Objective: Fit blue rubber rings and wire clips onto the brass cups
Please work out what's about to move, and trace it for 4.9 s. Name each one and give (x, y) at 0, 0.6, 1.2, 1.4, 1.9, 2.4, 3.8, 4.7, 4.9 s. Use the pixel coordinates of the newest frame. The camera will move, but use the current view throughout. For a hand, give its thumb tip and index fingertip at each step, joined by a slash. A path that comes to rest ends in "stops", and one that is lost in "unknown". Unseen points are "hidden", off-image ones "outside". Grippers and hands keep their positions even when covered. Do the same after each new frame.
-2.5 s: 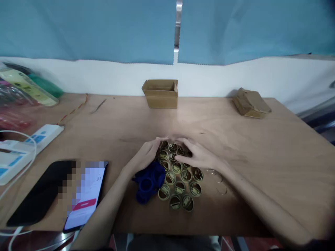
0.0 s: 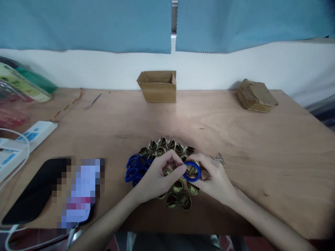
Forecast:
brass cup: (193, 169) (190, 167) (189, 163) (189, 164) (187, 164) (187, 162) (187, 161) (184, 159) (183, 159)
blue rubber ring: (192, 172) (189, 168) (189, 163) (189, 163) (187, 162) (187, 160) (187, 159) (182, 160) (182, 160)
left hand: (185, 166)/(181, 170) (182, 162)/(176, 167) (183, 161)/(183, 159) (183, 164)/(186, 155) (182, 165)/(185, 157) (183, 168)/(187, 156) (180, 164)/(185, 161) (182, 167)/(181, 153) (182, 166)/(181, 153)
right hand: (187, 172)/(186, 163) (192, 182)/(185, 162) (196, 165)/(185, 156) (196, 165)/(185, 152) (196, 163)/(185, 151) (194, 162)/(187, 150) (193, 162)/(189, 162) (210, 166)/(213, 160) (208, 163)/(212, 160)

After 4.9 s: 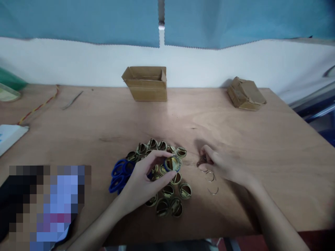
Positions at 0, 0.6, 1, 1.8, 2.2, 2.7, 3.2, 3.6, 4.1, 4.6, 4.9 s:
brass cup: (173, 164) (173, 164) (174, 166) (174, 170) (176, 172) (176, 172) (179, 177) (178, 175) (178, 172) (178, 170) (179, 173)
blue rubber ring: (172, 165) (172, 165) (173, 167) (172, 171) (174, 172) (174, 172) (178, 178) (179, 184) (181, 180) (176, 170) (178, 173)
curved wire clip: hidden (201, 160) (203, 164) (207, 164) (190, 175) (187, 173) hidden hidden hidden (186, 165) (183, 168)
left hand: (172, 171)/(171, 158) (170, 171)/(170, 158) (174, 176)/(172, 160) (177, 180)/(170, 159) (182, 188)/(175, 164) (177, 177)/(176, 163) (173, 181)/(182, 167) (173, 184)/(185, 175) (172, 186)/(185, 180) (179, 179)/(174, 158) (180, 181)/(181, 162)
right hand: (199, 164)/(203, 161) (202, 160)/(206, 164) (203, 162)/(210, 166) (211, 159)/(214, 163) (193, 177)/(193, 180) (189, 172)/(185, 170) (184, 170)/(187, 169) (183, 178)/(187, 170) (184, 179)/(188, 170) (185, 163)/(186, 166) (180, 166)/(186, 174)

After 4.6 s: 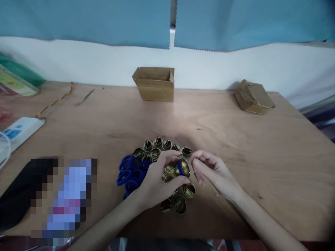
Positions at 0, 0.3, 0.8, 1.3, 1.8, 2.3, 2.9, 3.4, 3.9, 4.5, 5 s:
brass cup: (184, 167) (185, 170) (185, 171) (185, 167) (189, 174) (185, 168) (209, 141) (210, 140) stops
blue rubber ring: (182, 167) (184, 171) (184, 171) (183, 167) (190, 174) (184, 169) (208, 141) (210, 137) (212, 140) stops
brass cup: (186, 151) (186, 151) (186, 151) (186, 151) (186, 151) (186, 151) (186, 151) (186, 151) (186, 151) (193, 150) (187, 171)
blue rubber ring: hidden hidden hidden hidden hidden hidden hidden hidden hidden (172, 157) (187, 171)
left hand: (185, 177)/(180, 155) (186, 179)/(187, 160) (186, 180)/(189, 165) (187, 179)/(187, 159) (189, 181)/(191, 169) (181, 171)/(187, 157) (175, 161)/(182, 156) (143, 174)/(143, 164) (145, 184)/(143, 176) (166, 164)/(167, 150) (178, 174)/(185, 163)
right hand: (192, 161)/(192, 165) (187, 163)/(191, 173) (186, 164)/(192, 174) (191, 163)/(191, 165) (190, 171)/(189, 156) (187, 172)/(185, 171) (209, 142)/(210, 147) (208, 143)/(205, 143) (189, 155)/(188, 148) (194, 159)/(193, 147) (189, 178)/(187, 171)

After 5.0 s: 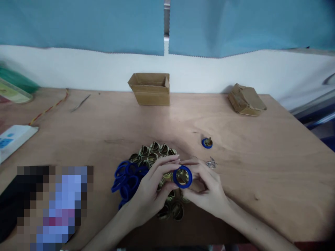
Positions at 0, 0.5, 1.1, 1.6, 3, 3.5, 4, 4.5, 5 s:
brass cup: (182, 176) (179, 174) (175, 175) (175, 175) (178, 172) (176, 177) (176, 181) (179, 173) (178, 169)
blue rubber ring: (182, 176) (179, 174) (176, 176) (175, 174) (178, 170) (176, 172) (176, 175) (178, 173) (177, 168)
left hand: (174, 180)/(180, 168) (172, 183)/(177, 168) (177, 183)/(176, 170) (177, 182)/(173, 170) (173, 174)/(175, 164) (170, 172)/(174, 164) (171, 175)/(167, 164) (172, 170)/(169, 161) (175, 176)/(174, 161)
right hand: (184, 183)/(182, 177) (182, 180)/(179, 169) (181, 181)/(176, 168) (183, 183)/(177, 166) (186, 170)/(184, 164) (184, 176)/(180, 167) (184, 177)/(185, 175) (185, 172)/(183, 163) (186, 170)/(183, 162)

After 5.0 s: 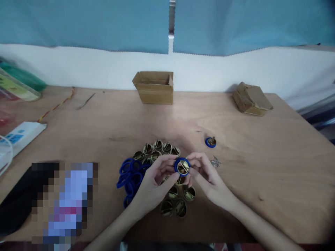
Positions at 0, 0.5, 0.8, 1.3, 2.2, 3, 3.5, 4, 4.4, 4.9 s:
brass cup: (183, 167) (182, 169) (183, 169) (179, 165) (177, 167) (176, 167) (176, 171) (180, 175) (180, 177) (180, 179)
blue rubber ring: (182, 166) (182, 167) (183, 164) (180, 168) (176, 168) (175, 168) (173, 172) (178, 175) (177, 177) (178, 179)
curved wire clip: hidden hidden hidden hidden hidden (198, 158) (187, 169) (185, 173) hidden hidden
left hand: (179, 173)/(178, 159) (180, 175)/(178, 157) (177, 169)/(180, 162) (177, 169)/(179, 160) (178, 176)/(174, 162) (176, 175)/(172, 161) (179, 177)/(170, 160) (184, 186)/(177, 165) (186, 187)/(179, 169) (188, 195)/(179, 171)
right hand: (190, 168)/(188, 160) (189, 173)/(186, 159) (189, 171)/(183, 160) (189, 171)/(181, 165) (197, 158)/(199, 157) (200, 152)/(201, 156) (191, 165)/(191, 173) (187, 171)/(190, 181) (184, 179)/(188, 185) (184, 184)/(190, 189)

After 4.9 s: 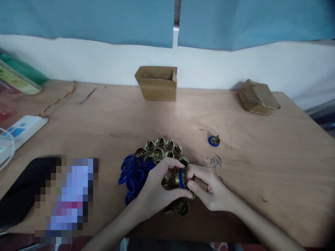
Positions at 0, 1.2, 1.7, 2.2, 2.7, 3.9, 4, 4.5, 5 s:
brass cup: (183, 178) (184, 176) (182, 179) (183, 182) hidden (182, 178) (181, 179) (183, 171) (231, 141)
blue rubber ring: (181, 178) (182, 176) (177, 180) (177, 183) (177, 181) (184, 174) (183, 174) (181, 171) (229, 142)
left hand: (191, 195)/(182, 170) (185, 184)/(189, 165) (177, 181)/(191, 172) (176, 181)/(190, 175) (183, 182)/(188, 171) (182, 179)/(180, 160) (179, 180)/(181, 168) (180, 174)/(183, 162) (175, 167)/(180, 164)
right hand: (187, 183)/(193, 189) (185, 181)/(189, 186) (186, 185)/(183, 185) (186, 186)/(184, 188) (189, 177)/(194, 176) (187, 187)/(188, 184) (183, 189)/(185, 182) (192, 174)/(191, 180) (235, 140)/(236, 144)

